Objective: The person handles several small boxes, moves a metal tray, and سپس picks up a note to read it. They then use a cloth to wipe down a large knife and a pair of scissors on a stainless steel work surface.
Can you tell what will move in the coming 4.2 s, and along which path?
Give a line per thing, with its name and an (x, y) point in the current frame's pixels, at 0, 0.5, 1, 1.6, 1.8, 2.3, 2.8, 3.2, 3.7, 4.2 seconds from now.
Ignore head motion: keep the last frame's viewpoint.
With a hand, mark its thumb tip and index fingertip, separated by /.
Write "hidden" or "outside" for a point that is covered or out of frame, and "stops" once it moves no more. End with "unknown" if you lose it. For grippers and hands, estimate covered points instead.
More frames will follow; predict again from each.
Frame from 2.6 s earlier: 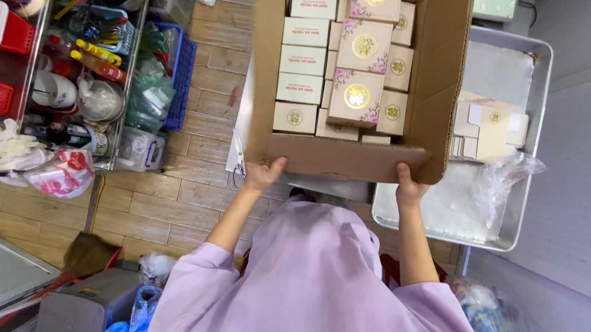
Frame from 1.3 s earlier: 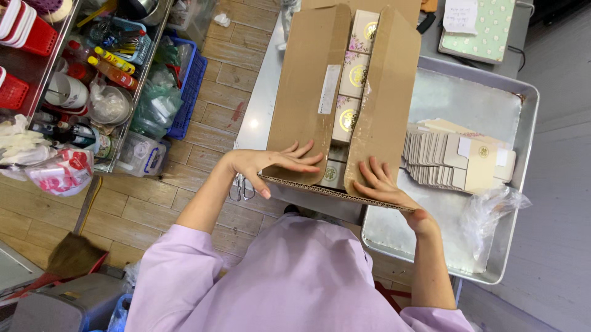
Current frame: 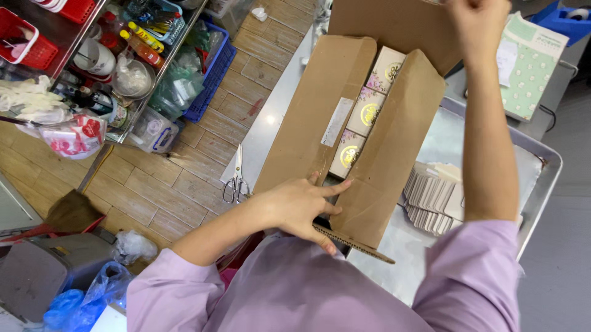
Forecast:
large brown cardboard carton: (360, 129) (353, 125) (350, 130) (335, 141) stops
stack of flat unfolded gift boxes: (436, 198) (436, 198) (436, 198) (436, 198) (436, 198) (476, 216) (482, 231) (548, 265) (540, 242) (541, 222)
clear plastic bag of rubber bands: (468, 304) (468, 304) (468, 304) (497, 287) (496, 284) (468, 290) stops
left hand: (326, 256)/(334, 211) (328, 250)/(331, 209) (318, 257)/(339, 205) outside (429, 329)/(446, 305) (492, 200)/(485, 176) (486, 215)/(458, 184) (495, 256)/(528, 241) (484, 240)/(490, 194) (483, 237)/(473, 198)
right hand: (444, 11)/(460, 5) (422, 49)/(432, 40) (415, 79)/(432, 54) (471, 266)/(514, 265) (436, 277)/(485, 269) (471, 305)/(479, 287) (465, 243)/(442, 230) (526, 266)/(490, 227) (504, 248)/(550, 224) (501, 238)/(517, 219)

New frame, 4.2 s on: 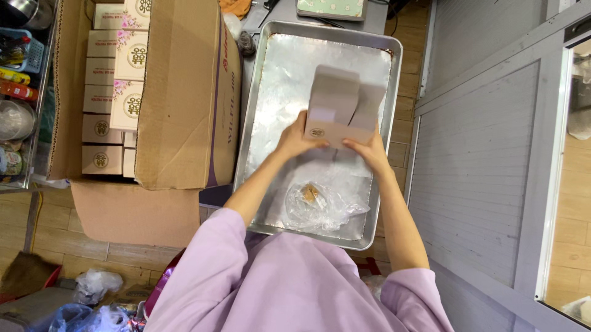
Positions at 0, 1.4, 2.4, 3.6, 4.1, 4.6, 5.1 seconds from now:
stack of flat unfolded gift boxes: (344, 109) (358, 179) (339, 166) (342, 120) (392, 187) (417, 221) (388, 227)
clear plastic bag of rubber bands: (317, 200) (317, 200) (317, 200) (317, 200) (323, 210) (319, 135) hidden
left hand: (327, 146)/(312, 113) (312, 182)/(305, 159) (326, 170)/(308, 135) (319, 150)/(313, 125) (316, 228)/(330, 191) (327, 150)/(331, 118) outside
right hand: (347, 141)/(363, 119) (361, 187)/(341, 172) (355, 172)/(363, 157) (354, 148)/(360, 130) (411, 200)/(404, 186) (433, 241)/(421, 220) (412, 235)/(399, 221)

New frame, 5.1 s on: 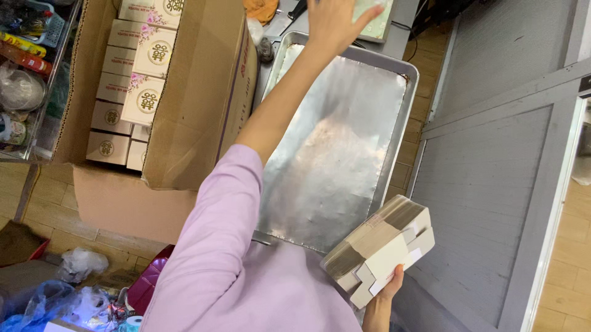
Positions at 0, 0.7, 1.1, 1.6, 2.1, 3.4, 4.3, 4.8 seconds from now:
stack of flat unfolded gift boxes: (380, 251) (374, 192) (441, 267) (523, 294) (311, 139) (293, 143) stops
large metal baking tray: (328, 152) (325, 151) (337, 154) (382, 180) (396, 216) (422, 207) (500, 81) (531, 1)
left hand: (374, 14)/outside (267, 182)/(242, 164) (275, 183)/(272, 178) (353, 185)/(371, 154) (383, 222)/(398, 199) (415, 186)/(424, 159) (431, 118)/(420, 117) (509, 15)/(492, 18)
right hand: (403, 263)/(392, 247) (392, 204)/(383, 194) (457, 297)/(451, 267) outside/(558, 281) (327, 137)/(332, 135) (379, 277)/(387, 279) (501, 88)/(494, 99) (519, 19)/(517, 27)

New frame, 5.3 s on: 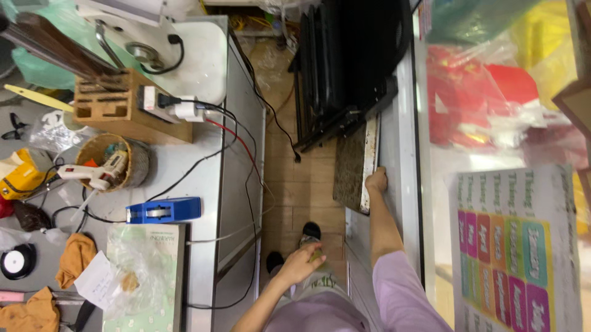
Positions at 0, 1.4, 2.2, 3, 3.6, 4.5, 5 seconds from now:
large metal baking tray: (357, 159) outside hidden hidden hidden hidden hidden
clear plastic bag of rubber bands: (134, 275) (113, 286) (159, 248) stops
white handwritten paper note: (100, 281) (100, 281) (109, 276) (107, 282) (117, 278) outside outside
left hand: (324, 258)/(319, 244) outside (143, 293)/(126, 286) (137, 296)/(112, 286) (149, 292)/(125, 283) outside outside
right hand: (374, 173)/(380, 167) (112, 316)/(88, 303) (130, 258)/(119, 245) (132, 265)/(117, 257) (139, 262)/(124, 257) outside outside

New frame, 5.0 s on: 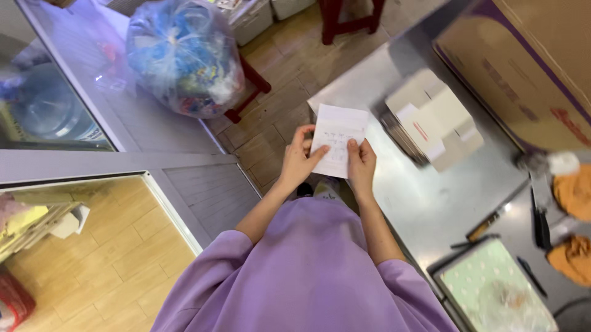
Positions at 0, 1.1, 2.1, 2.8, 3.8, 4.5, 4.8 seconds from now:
white handwritten paper note: (337, 140) outside outside outside outside outside outside
left hand: (324, 147)/(315, 131) outside outside outside outside outside outside
right hand: (351, 141)/(345, 139) outside outside outside outside outside outside

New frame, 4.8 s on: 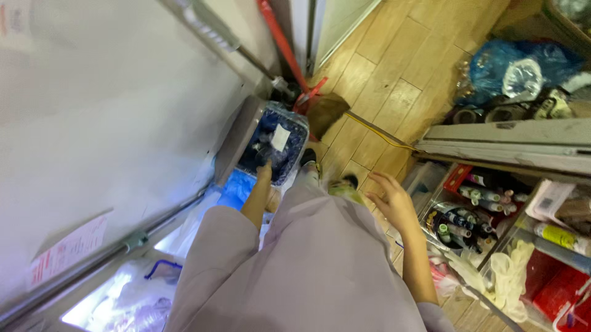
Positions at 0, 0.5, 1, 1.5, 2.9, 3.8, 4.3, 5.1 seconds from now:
left hand: (273, 148)/(257, 162) (395, 197)/(393, 201) outside outside outside outside outside outside
right hand: (367, 195)/(371, 174) (412, 284)/(421, 269) outside outside outside outside outside outside

